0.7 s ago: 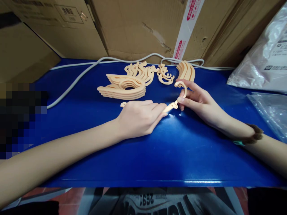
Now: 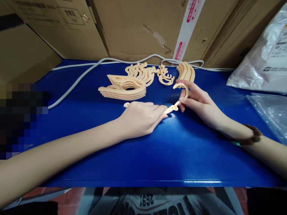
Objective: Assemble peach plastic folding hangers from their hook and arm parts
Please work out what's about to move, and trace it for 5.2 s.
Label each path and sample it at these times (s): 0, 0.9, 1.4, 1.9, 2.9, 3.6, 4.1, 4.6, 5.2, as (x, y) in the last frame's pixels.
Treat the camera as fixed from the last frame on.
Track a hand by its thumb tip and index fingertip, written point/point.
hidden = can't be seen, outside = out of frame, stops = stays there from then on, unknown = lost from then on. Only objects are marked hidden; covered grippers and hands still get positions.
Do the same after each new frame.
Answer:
peach plastic hanger hook: (187, 90) (183, 90) (175, 92) (175, 93) (170, 90) (169, 89) (170, 90) (171, 92) (171, 94)
peach curved hanger arm: (168, 110) (165, 115) (151, 125) (151, 125) (146, 124) stops
peach curved hanger arm: hidden hidden hidden (191, 73) (191, 87) (183, 113) (181, 114) (179, 114) (176, 116)
left hand: (166, 114)/(164, 109) (168, 119)/(173, 113) (172, 113)/(168, 117) (172, 114)/(169, 118) (169, 107)/(174, 106) (168, 103)/(174, 103) (169, 105)/(174, 105) (169, 107)/(173, 108) (169, 109)/(175, 108)
right hand: (180, 99)/(174, 83) (176, 101)/(172, 83) (200, 72)/(201, 70) (190, 73)/(196, 69) (190, 94)/(187, 95) (181, 119)/(173, 111) (179, 119)/(171, 110) (180, 117)/(173, 109) (179, 119)/(172, 112)

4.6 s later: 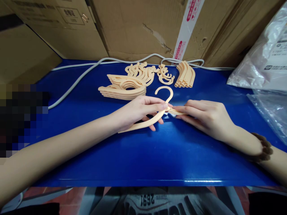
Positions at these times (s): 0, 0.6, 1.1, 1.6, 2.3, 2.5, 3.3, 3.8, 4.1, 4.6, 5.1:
peach plastic hanger hook: (171, 91) (171, 93) (170, 93) (170, 90) (171, 90) (171, 90) (172, 92) (172, 95) (178, 100) (181, 101) (180, 98)
peach curved hanger arm: (146, 124) (145, 124) (145, 125) (144, 125) (146, 126) (147, 126) (148, 125) (157, 121) (143, 121) (131, 112) (129, 111)
peach curved hanger arm: (179, 113) (176, 115) (176, 116) (175, 117) (176, 117) (175, 118) (175, 118) (174, 118) (177, 122) (183, 120) (185, 105)
left hand: (169, 106)/(173, 108) (170, 109)/(175, 107) (168, 109)/(174, 108) (168, 108)/(173, 106) (169, 107)/(174, 105) (169, 107)/(174, 105) (169, 108)/(174, 107) (169, 110)/(168, 121) (167, 119)/(168, 118) (169, 124)/(171, 113) (169, 121)/(168, 112)
right hand: (181, 117)/(173, 108) (180, 119)/(172, 112) (179, 121)/(170, 112) (179, 122)/(169, 112) (179, 122)/(169, 116) (178, 122)/(172, 120) (178, 122)/(170, 119) (177, 123)/(168, 119) (177, 125)/(170, 122) (176, 125)/(178, 119) (177, 120)/(183, 102)

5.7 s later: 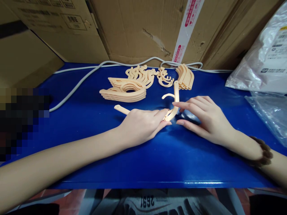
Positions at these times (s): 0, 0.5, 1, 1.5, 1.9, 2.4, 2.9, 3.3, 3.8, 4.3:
peach plastic hanger hook: (171, 96) (174, 95) (178, 100) (175, 101) (175, 102) (174, 102) (176, 104) (181, 101) (177, 108) (177, 106)
peach curved hanger arm: (128, 112) (165, 126) (172, 119) (171, 117) (172, 117) (172, 118) (170, 117) (173, 116) (173, 118) (173, 119)
peach curved hanger arm: (177, 97) (178, 91) (178, 93) (177, 96) (176, 98) (176, 98) (174, 96) (181, 94) (181, 101) (180, 98)
left hand: (169, 121)/(168, 111) (172, 128)/(161, 122) (167, 120)/(161, 117) (163, 117)/(163, 114) (161, 117)/(161, 116) (166, 114)/(165, 112) (163, 74)/(162, 75) (149, 64)/(142, 64) (156, 77)/(150, 74) (154, 75)/(151, 74)
right hand: (178, 122)/(173, 106) (181, 114)/(180, 111) (187, 104)/(186, 105) (186, 104)/(182, 104) (186, 104)/(182, 104) (178, 116)/(173, 109) (175, 119)/(174, 116) (177, 119)/(176, 116) stops

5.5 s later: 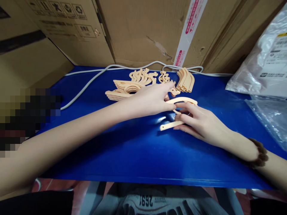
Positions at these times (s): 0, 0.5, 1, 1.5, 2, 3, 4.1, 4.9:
peach plastic hanger hook: (177, 112) (173, 106) (177, 111) (184, 106) (184, 106) (183, 107) (180, 109) (181, 109)
peach curved hanger arm: (174, 124) (173, 127) (170, 129) (179, 123) (175, 123) (174, 124) stops
peach curved hanger arm: (180, 99) (177, 98) (183, 104) (189, 99) (189, 98) (188, 100) (185, 103) (186, 102)
small peach hanger end piece: (173, 91) (170, 87) (170, 90) (158, 117) (161, 119) (163, 123) (164, 125) (161, 125)
left hand: (174, 104)/(171, 98) (173, 97)/(173, 94) (170, 91)/(166, 102) (162, 119)/(158, 122) (161, 121)/(158, 125) (164, 126)/(154, 124) (166, 128)/(154, 127) (165, 129)/(156, 126)
right hand: (176, 127)/(176, 121) (177, 129)/(174, 124) (175, 132)/(173, 129) (179, 126)/(176, 122) (176, 126)/(171, 118) (176, 127)/(170, 119) (177, 130)/(170, 122) (176, 129)/(172, 123)

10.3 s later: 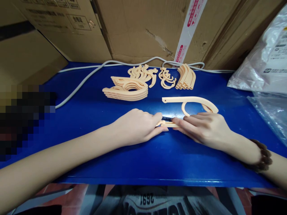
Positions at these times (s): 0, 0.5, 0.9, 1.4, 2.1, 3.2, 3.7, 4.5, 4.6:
peach curved hanger arm: (191, 100) (189, 101) (189, 101) (189, 100) (190, 99) (184, 101) (186, 100) (191, 98) (191, 97)
left hand: (165, 128)/(152, 124) (164, 130)/(153, 124) (165, 129)/(152, 124) (164, 129)/(151, 123) (164, 129)/(151, 125) (167, 121)/(153, 118) (165, 123)/(154, 119) (165, 126)/(152, 120) (165, 127)/(152, 120)
right hand: (177, 126)/(175, 120) (176, 128)/(173, 121) (175, 128)/(172, 121) (175, 128)/(173, 121) (177, 127)/(175, 122) (176, 126)/(169, 120) (177, 125)/(170, 118) (177, 124)/(174, 118) (177, 124)/(174, 118)

